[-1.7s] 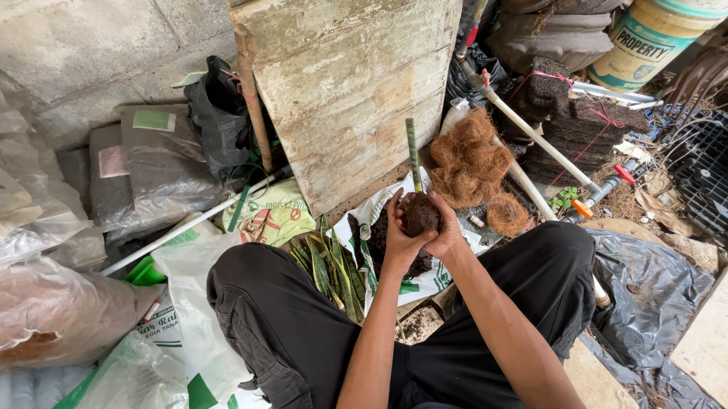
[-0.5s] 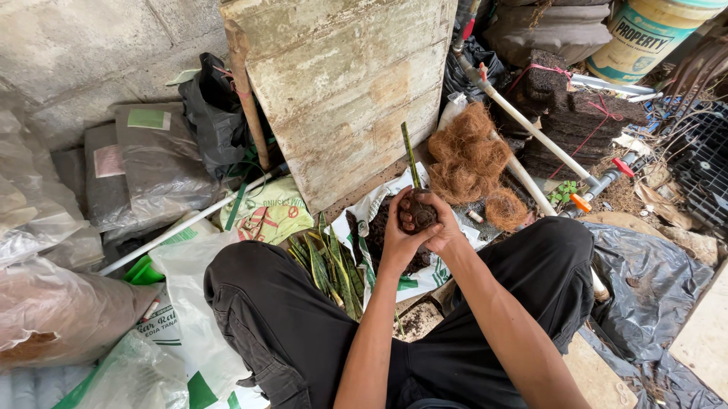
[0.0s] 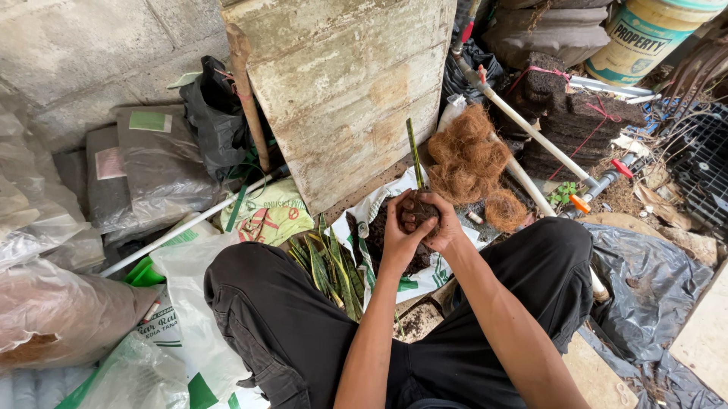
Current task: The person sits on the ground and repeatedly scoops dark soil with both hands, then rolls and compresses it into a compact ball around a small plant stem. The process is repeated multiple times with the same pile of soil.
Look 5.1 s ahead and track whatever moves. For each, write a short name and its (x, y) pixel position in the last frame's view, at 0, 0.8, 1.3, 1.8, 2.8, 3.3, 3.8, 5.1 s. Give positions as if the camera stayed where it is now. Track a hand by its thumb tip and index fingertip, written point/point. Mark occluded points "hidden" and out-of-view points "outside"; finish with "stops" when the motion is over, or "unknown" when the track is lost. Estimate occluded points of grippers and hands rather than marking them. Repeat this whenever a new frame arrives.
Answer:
left hand: (435, 223)/(412, 193) (429, 220)/(410, 195) (410, 208)/(408, 199) (441, 234)/(406, 189) (445, 230)/(407, 196) (403, 209)/(387, 197) (448, 227)/(414, 192) (442, 235)/(415, 195)

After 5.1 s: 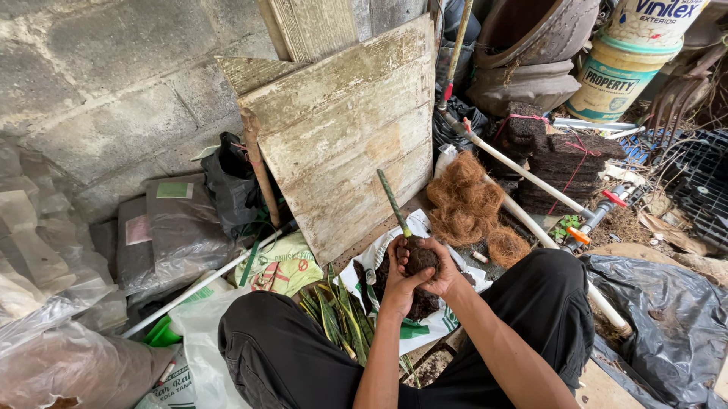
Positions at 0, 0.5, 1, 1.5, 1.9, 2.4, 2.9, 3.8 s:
left hand: (431, 273)/(406, 237) (427, 270)/(406, 235) (443, 267)/(412, 236) (439, 264)/(384, 225) (437, 265)/(405, 236) (428, 269)/(403, 237) (405, 263)/(402, 241) (412, 261)/(402, 239)
right hand: (420, 241)/(406, 243) (420, 242)/(403, 246) (423, 231)/(416, 236) (429, 222)/(412, 229) (420, 227)/(412, 230) (414, 239)/(403, 242) (418, 233)/(398, 229) (413, 233)/(403, 234)

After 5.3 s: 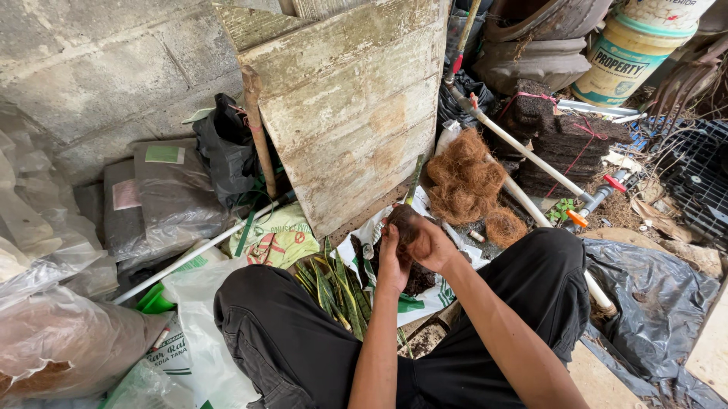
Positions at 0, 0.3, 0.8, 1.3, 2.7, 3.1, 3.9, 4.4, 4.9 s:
soil ball with green plant stem: (403, 225) (416, 232) (416, 228) (413, 232) (416, 235) (406, 225) (372, 243) (360, 254) (361, 258)
left hand: (391, 229)/(395, 217) (426, 240)/(408, 216) (421, 243)/(394, 209) (424, 240)/(405, 214) (440, 245)/(408, 214) (397, 220)/(387, 212) (389, 240)/(368, 240) (374, 245)/(356, 252) (376, 251)/(357, 256)
right hand: (411, 216)/(403, 212) (417, 210)/(410, 214) (426, 204)/(404, 204) (412, 217)/(405, 216) (413, 218)/(407, 220) (411, 220)/(401, 210) (415, 262)/(417, 255) (390, 275)/(405, 237) (386, 269)/(379, 255)

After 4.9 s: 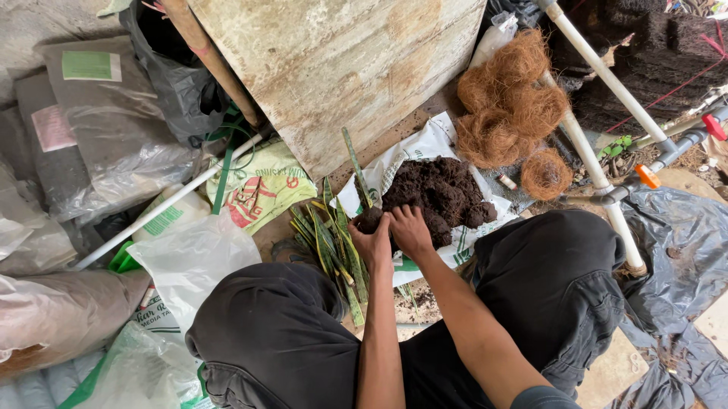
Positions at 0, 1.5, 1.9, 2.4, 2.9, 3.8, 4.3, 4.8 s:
soil ball with green plant stem: (370, 220) (381, 225) (385, 220) (380, 219) (389, 216) (411, 212) stops
handful of dark soil: hidden (432, 208) (440, 211) (439, 203) (446, 201) (461, 207) stops
left hand: (388, 215)/(365, 217) (388, 215)/(369, 217) (414, 224)/(367, 215) (406, 218)/(368, 216) (411, 215)/(373, 210) (433, 213)/(401, 201) (433, 217)/(410, 204) (433, 217)/(408, 206)
right hand: (396, 227)/(390, 210) (435, 192)/(434, 192) (446, 190)/(442, 191) (431, 193)/(434, 183) (443, 183)/(438, 175) (476, 191)/(458, 189) (462, 199)/(450, 187) (457, 197)/(452, 180)

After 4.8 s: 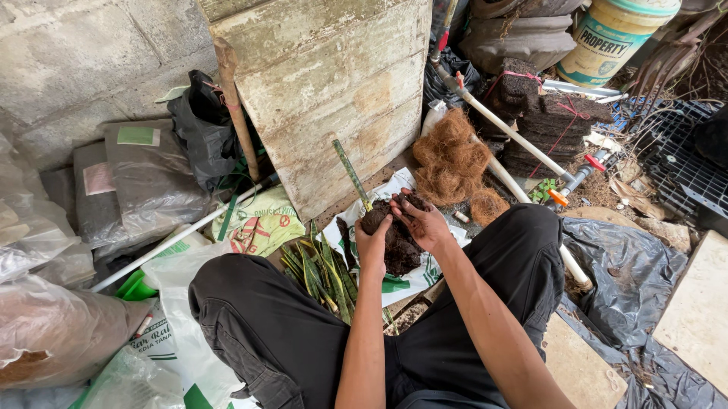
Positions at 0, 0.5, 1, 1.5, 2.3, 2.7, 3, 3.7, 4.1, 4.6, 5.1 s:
soil ball with green plant stem: (374, 219) (374, 220) (373, 221) (373, 222) (385, 220) (389, 221) (386, 222) (398, 222) (390, 224) (394, 225) (394, 219)
left hand: (390, 217)/(372, 216) (389, 217)/(373, 216) (389, 218)/(372, 218) (389, 219)/(370, 217) (380, 217)/(369, 216) (380, 212)/(375, 204) (382, 215)/(381, 206) (392, 214)/(370, 199) (372, 217)/(368, 213) (378, 218)/(373, 212) (381, 219)/(374, 206)
right hand: (407, 202)/(403, 192) (402, 207)/(395, 192) (405, 201)/(402, 198) (409, 200)/(399, 195) (418, 191)/(398, 190) (396, 204)/(386, 198) (391, 208)/(382, 198) (392, 211)/(393, 207) (392, 207)/(381, 205) (387, 210)/(386, 208) (402, 196)/(388, 195)

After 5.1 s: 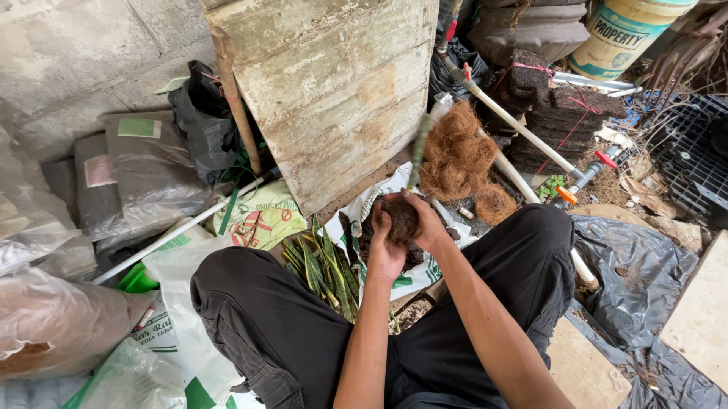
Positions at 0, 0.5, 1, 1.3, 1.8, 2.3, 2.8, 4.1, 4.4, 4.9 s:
left hand: (385, 217)/(379, 203) (392, 215)/(387, 205) (377, 215)/(384, 204) (384, 215)/(389, 205) (377, 217)/(395, 208) (384, 216)/(387, 209) (409, 219)/(385, 203) (423, 226)/(397, 204) (390, 218)/(382, 210) (411, 224)/(398, 208)
right hand: (407, 193)/(394, 192) (402, 200)/(401, 199) (404, 193)/(392, 198) (401, 200)/(399, 199) (395, 205)/(389, 196) (394, 214)/(398, 199) (399, 203)/(393, 192) (404, 203)/(400, 201) stops

